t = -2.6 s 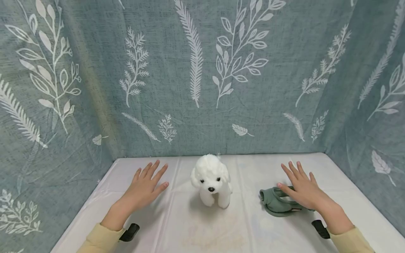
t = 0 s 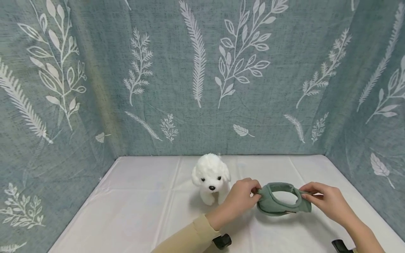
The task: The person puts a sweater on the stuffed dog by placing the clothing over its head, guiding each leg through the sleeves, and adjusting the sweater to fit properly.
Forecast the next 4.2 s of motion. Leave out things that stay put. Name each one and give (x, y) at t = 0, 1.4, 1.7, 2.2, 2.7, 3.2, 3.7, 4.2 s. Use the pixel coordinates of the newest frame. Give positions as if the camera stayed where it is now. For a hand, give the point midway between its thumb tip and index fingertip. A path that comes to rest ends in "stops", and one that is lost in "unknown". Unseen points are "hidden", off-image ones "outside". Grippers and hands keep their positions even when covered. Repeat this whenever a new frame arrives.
small green sweater: (283, 200) (225, 161) (214, 158) (208, 163) (208, 168) stops
left hand: (251, 191) (195, 156) (185, 153) (178, 158) (178, 164) (181, 168) (179, 171) (189, 180)
right hand: (289, 191) (237, 148) (224, 145) (216, 148) (219, 155) (220, 157) (228, 162) (215, 174)

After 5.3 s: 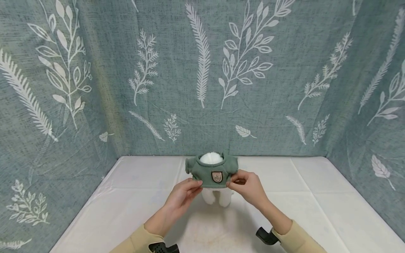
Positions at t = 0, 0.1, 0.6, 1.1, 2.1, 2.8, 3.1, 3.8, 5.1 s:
white stuffed dog: (215, 188) (215, 188) (215, 188) (215, 188) (213, 172) stops
small green sweater: (212, 173) (212, 174) (214, 181) stops
left hand: (190, 181) (189, 184) (188, 188) (191, 188) (196, 160) (198, 164) (198, 165) (196, 168) (198, 164)
right hand: (219, 182) (220, 184) (223, 189) (222, 188) (214, 163) (213, 165) (214, 166) (216, 168) (222, 166)

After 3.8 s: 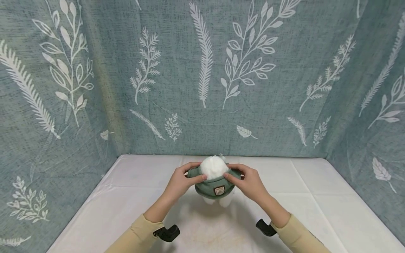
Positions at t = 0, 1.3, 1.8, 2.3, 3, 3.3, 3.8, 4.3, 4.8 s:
small green sweater: (215, 186) (216, 184) (218, 184) (217, 185) (220, 189) (219, 192) (219, 196) (218, 200) (218, 201)
left hand: (197, 168) (199, 165) (206, 162) (207, 165) (209, 167) stops
right hand: (217, 169) (223, 167) (224, 186) (214, 189) (215, 196) (214, 201) (215, 207) (215, 211) (214, 214)

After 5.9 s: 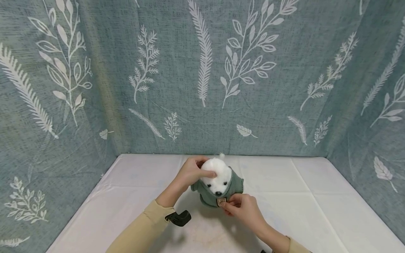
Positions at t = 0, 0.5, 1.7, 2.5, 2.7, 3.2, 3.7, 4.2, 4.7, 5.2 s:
left hand: (207, 166) (208, 165) (209, 170) (209, 169) (211, 167) (204, 163) (193, 169) (193, 174) (190, 176) (193, 179)
right hand: (214, 203) (221, 192) (233, 179) (228, 184) (228, 181) (223, 164) (209, 163) stops

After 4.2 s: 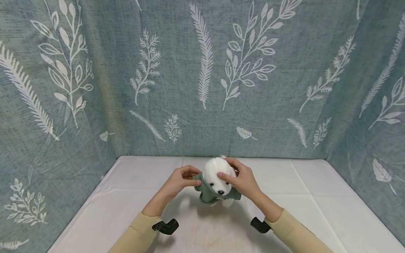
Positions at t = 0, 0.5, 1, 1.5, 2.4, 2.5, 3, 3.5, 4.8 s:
left hand: (194, 175) (191, 177) (193, 181) (193, 181) (193, 179) (191, 177) (192, 177) (191, 180) (201, 168)
right hand: (211, 165) (212, 165) (212, 165) (213, 166) (230, 184) (231, 181) (233, 178) (233, 179) (222, 173)

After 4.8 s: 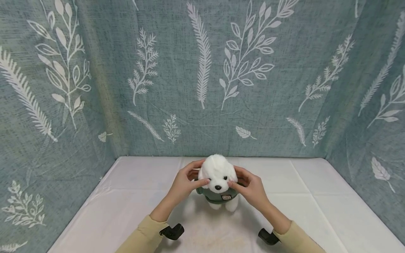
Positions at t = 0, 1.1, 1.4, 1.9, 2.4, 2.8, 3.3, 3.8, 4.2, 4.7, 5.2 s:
white stuffed dog: (218, 183) (221, 187) (218, 186) (215, 186) (215, 188) (218, 195) (219, 194) (220, 194) (220, 194) (215, 195) (214, 197)
small green sweater: (218, 195) (221, 195) (218, 193) (215, 187) (213, 184) (214, 183) (214, 183) (217, 179) (218, 180) (220, 189) (217, 194)
left hand: (200, 168) (198, 165) (195, 162) (196, 165) (194, 166) (195, 172) (195, 169) (208, 181) (210, 185) (217, 204) (207, 184)
right hand: (221, 173) (218, 170) (217, 173) (215, 176) (214, 177) (215, 178) (218, 178) (223, 184) (223, 188) (218, 192) (221, 199)

